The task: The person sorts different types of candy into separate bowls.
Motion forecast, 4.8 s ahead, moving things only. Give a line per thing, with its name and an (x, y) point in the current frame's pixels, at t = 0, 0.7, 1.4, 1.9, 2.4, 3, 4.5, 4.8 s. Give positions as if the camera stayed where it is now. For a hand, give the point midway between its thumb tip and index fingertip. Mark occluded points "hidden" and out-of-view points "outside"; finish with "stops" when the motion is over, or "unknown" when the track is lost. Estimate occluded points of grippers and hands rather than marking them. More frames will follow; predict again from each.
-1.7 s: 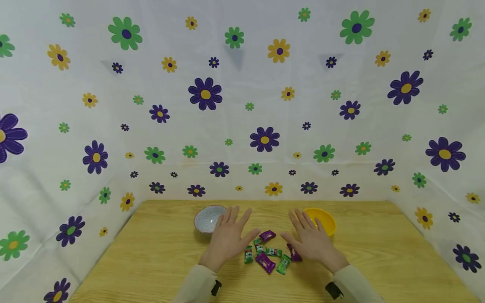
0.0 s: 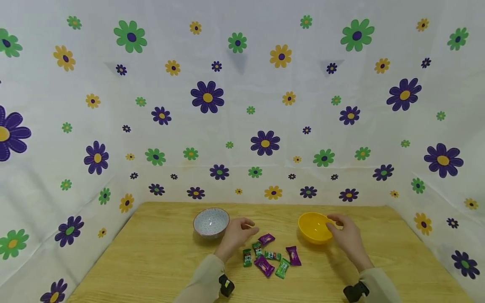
purple wrapped candy: (267, 240) (267, 240) (267, 239) (267, 240) (268, 240) (268, 239) (267, 234) (269, 230)
left hand: (248, 222) (256, 228) (257, 235) (257, 235) (258, 235) (259, 235) (259, 230) (261, 226)

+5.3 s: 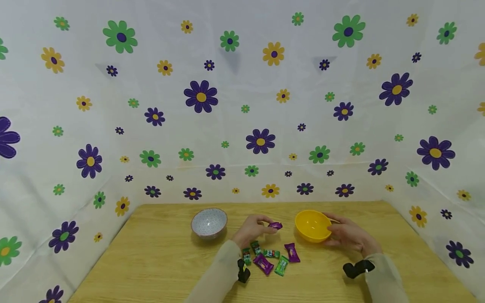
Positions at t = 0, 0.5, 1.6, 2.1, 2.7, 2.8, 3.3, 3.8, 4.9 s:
purple wrapped candy: (276, 226) (289, 222) (304, 222) (316, 232) stops
left hand: (266, 222) (280, 219) (292, 218) (289, 216) (280, 223) (281, 228) (281, 242) stops

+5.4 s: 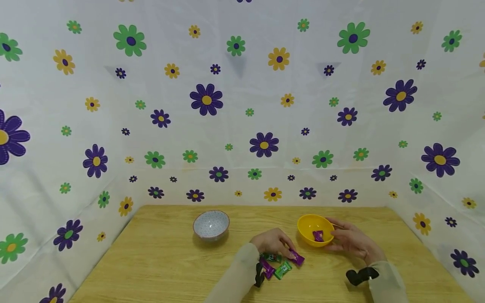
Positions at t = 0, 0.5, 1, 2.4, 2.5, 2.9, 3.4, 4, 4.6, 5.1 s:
purple wrapped candy: (296, 258) (294, 259) (294, 251) (310, 230) (313, 232) (308, 233) stops
left hand: (283, 248) (283, 246) (283, 239) (297, 221) (298, 221) (289, 220) (280, 217) (270, 218) (258, 229) (256, 245)

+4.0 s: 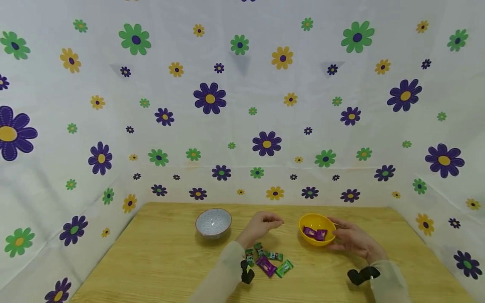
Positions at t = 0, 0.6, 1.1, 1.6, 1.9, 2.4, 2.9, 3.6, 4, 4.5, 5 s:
purple wrapped candy: (266, 266) (266, 266) (266, 266) (267, 267) (268, 268) (269, 263) (269, 263) (270, 252) (278, 241) (291, 230) (300, 230)
left hand: (272, 217) (260, 227) (258, 244) (258, 251) (259, 254) (259, 253) (258, 251) (260, 241) (266, 233) (278, 222) (286, 222)

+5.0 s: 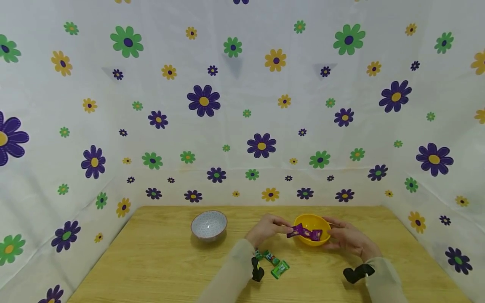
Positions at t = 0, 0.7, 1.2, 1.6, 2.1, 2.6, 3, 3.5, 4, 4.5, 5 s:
purple wrapped candy: (296, 231) (309, 227) (313, 232) (309, 231) stops
left hand: (282, 223) (293, 220) (296, 222) (291, 221) (282, 221) (266, 223) (256, 223) (242, 224) (223, 217) (200, 211) (190, 212)

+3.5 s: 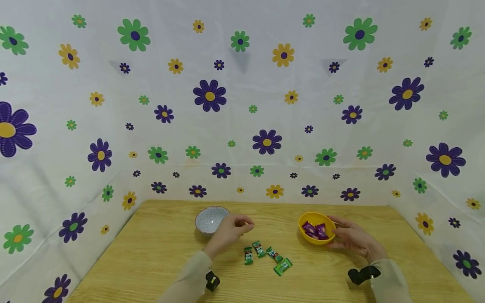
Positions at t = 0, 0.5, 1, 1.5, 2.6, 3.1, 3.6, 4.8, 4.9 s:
left hand: (246, 221) (227, 213) (204, 207) (194, 207) (194, 211) stops
right hand: (316, 218) (316, 219) (316, 218) (317, 219) (321, 215) (316, 211) (295, 227) (273, 255) (274, 256)

